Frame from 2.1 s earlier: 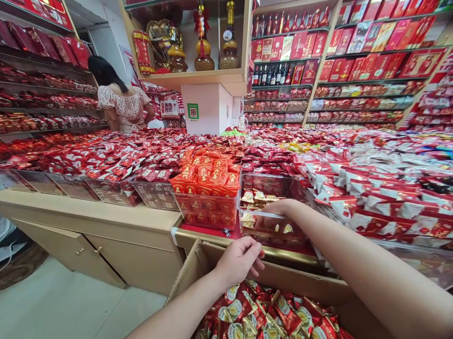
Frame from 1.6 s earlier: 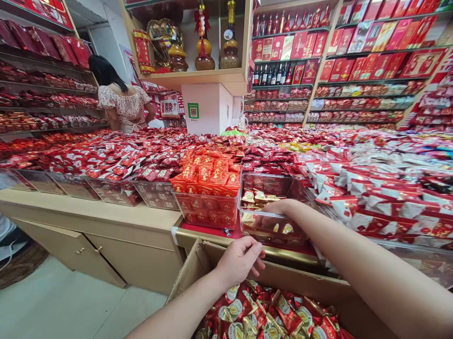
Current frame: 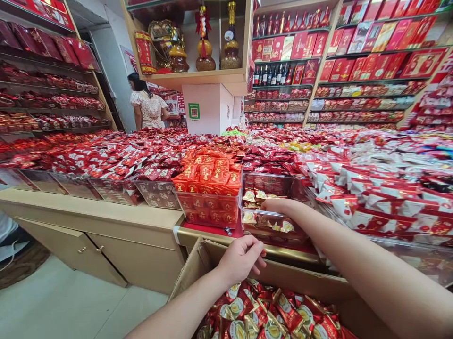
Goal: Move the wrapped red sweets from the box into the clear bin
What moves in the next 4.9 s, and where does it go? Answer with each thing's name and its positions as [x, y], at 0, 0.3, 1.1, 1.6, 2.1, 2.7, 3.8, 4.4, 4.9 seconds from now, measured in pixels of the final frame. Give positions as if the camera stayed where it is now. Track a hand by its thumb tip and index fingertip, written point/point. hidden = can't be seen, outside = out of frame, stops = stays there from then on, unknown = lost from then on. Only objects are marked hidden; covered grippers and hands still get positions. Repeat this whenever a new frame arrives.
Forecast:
red and white wrapped sweet: hidden hidden hidden hidden hidden [279, 276] [277, 259] [271, 253] hidden
left hand: [265, 242]/[265, 255] [264, 242]/[264, 255] [265, 241]/[264, 254] [276, 291]/[275, 288] [276, 272]/[280, 272] [286, 292]/[280, 244] [280, 259]/[269, 230] [274, 253]/[262, 229] [258, 239]/[255, 235]
right hand: [265, 223]/[261, 222] [267, 225]/[260, 225] [268, 224]/[260, 221] [277, 315]/[268, 311] outside [285, 273]/[287, 269] [292, 278]/[284, 268] [288, 276]/[278, 263] [281, 189]/[276, 191]

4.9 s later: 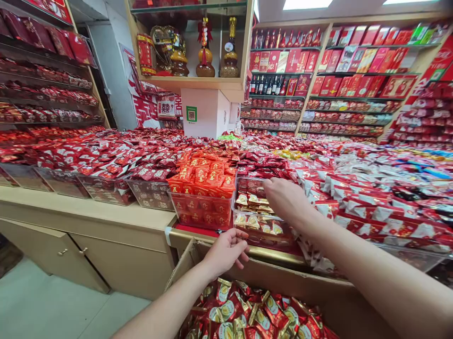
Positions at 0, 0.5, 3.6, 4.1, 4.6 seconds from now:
left hand: [250, 240]/[248, 237] [249, 245]/[248, 241] [253, 249]/[251, 245] [266, 278]/[268, 265] [283, 321]/[280, 263]

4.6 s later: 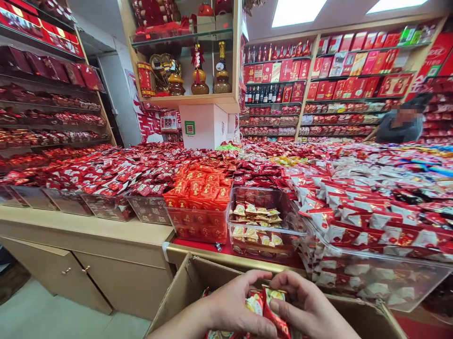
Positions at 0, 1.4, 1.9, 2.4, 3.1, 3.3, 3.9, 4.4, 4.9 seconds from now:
red and gold wrapped sweet: [276, 309] [277, 291] [270, 283] [260, 242] [239, 208] [240, 208] hidden hidden hidden
red and gold wrapped sweet: [255, 303] [263, 308] [252, 293] [237, 262] [241, 274] [241, 276] [245, 274] [254, 275] [262, 260]
red and gold wrapped sweet: hidden [259, 328] [253, 315] [240, 280] [241, 293] [242, 294] [237, 291] [244, 291] [242, 276]
left hand: outside/[277, 280] [271, 283]/[279, 292] [262, 271]/[271, 282] [241, 246]/[247, 250] [243, 255]/[248, 260] [244, 255]/[249, 260] [250, 280]/[250, 251] [256, 269]/[253, 255] [245, 254]/[249, 254]
right hand: [274, 303]/[272, 292] [282, 274]/[287, 285] [282, 302]/[271, 278] [275, 255]/[265, 248] [240, 215]/[242, 211] [240, 220]/[244, 212] [252, 275]/[256, 274] [263, 273]/[264, 275] [273, 270]/[268, 267]

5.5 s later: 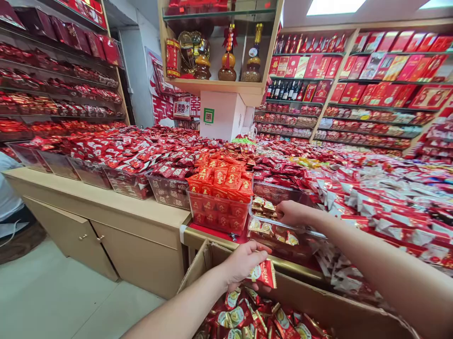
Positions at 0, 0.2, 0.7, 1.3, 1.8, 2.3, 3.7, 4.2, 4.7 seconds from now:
red and gold wrapped sweet: [263, 273] [263, 275] [264, 274] [279, 278] [277, 260] [298, 232] hidden hidden hidden
left hand: [268, 253]/[270, 254] [269, 254]/[271, 255] [270, 252]/[272, 254] [285, 284]/[283, 262] [282, 255]/[275, 262] [265, 242]/[272, 264] [278, 304]/[277, 295] outside/[257, 332] outside/[270, 318]
right hand: [282, 222]/[282, 224] [285, 234]/[284, 234] [284, 232]/[285, 231] [290, 276]/[294, 291] [278, 290]/[275, 267] [304, 240]/[300, 238] [276, 206]/[274, 198] outside unknown

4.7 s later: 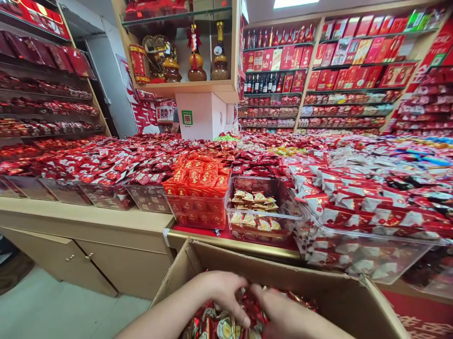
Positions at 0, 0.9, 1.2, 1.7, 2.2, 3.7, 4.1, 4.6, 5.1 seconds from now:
red and gold wrapped sweet: hidden hidden hidden hidden hidden [250, 311] [257, 268] [257, 255] [257, 261]
left hand: [252, 325]/[252, 301] [254, 249]/[253, 250] [258, 255]/[256, 244] [240, 232]/[246, 238] [246, 247]/[246, 248] [254, 262]/[257, 261] [260, 283]/[264, 257] [261, 257]/[255, 249] [257, 267]/[264, 255]

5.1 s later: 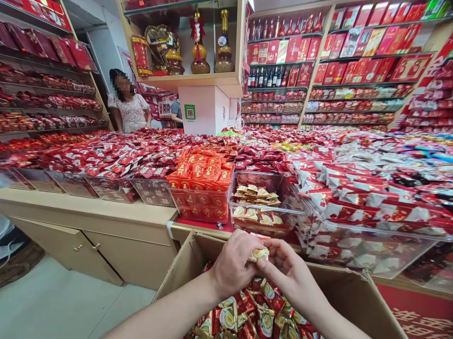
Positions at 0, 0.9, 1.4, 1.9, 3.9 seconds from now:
red and gold wrapped sweet: [259, 254] [266, 184] hidden hidden hidden
clear plastic water bottle: hidden hidden outside hidden [46, 272]
left hand: [258, 260]/[265, 249] [237, 242]/[249, 230] [238, 243]/[249, 236] [239, 240]/[248, 240] unknown
right hand: [262, 262]/[261, 246] [268, 185]/[265, 184] [269, 192]/[269, 190] [266, 285]/[258, 284] [273, 285]/[270, 285]

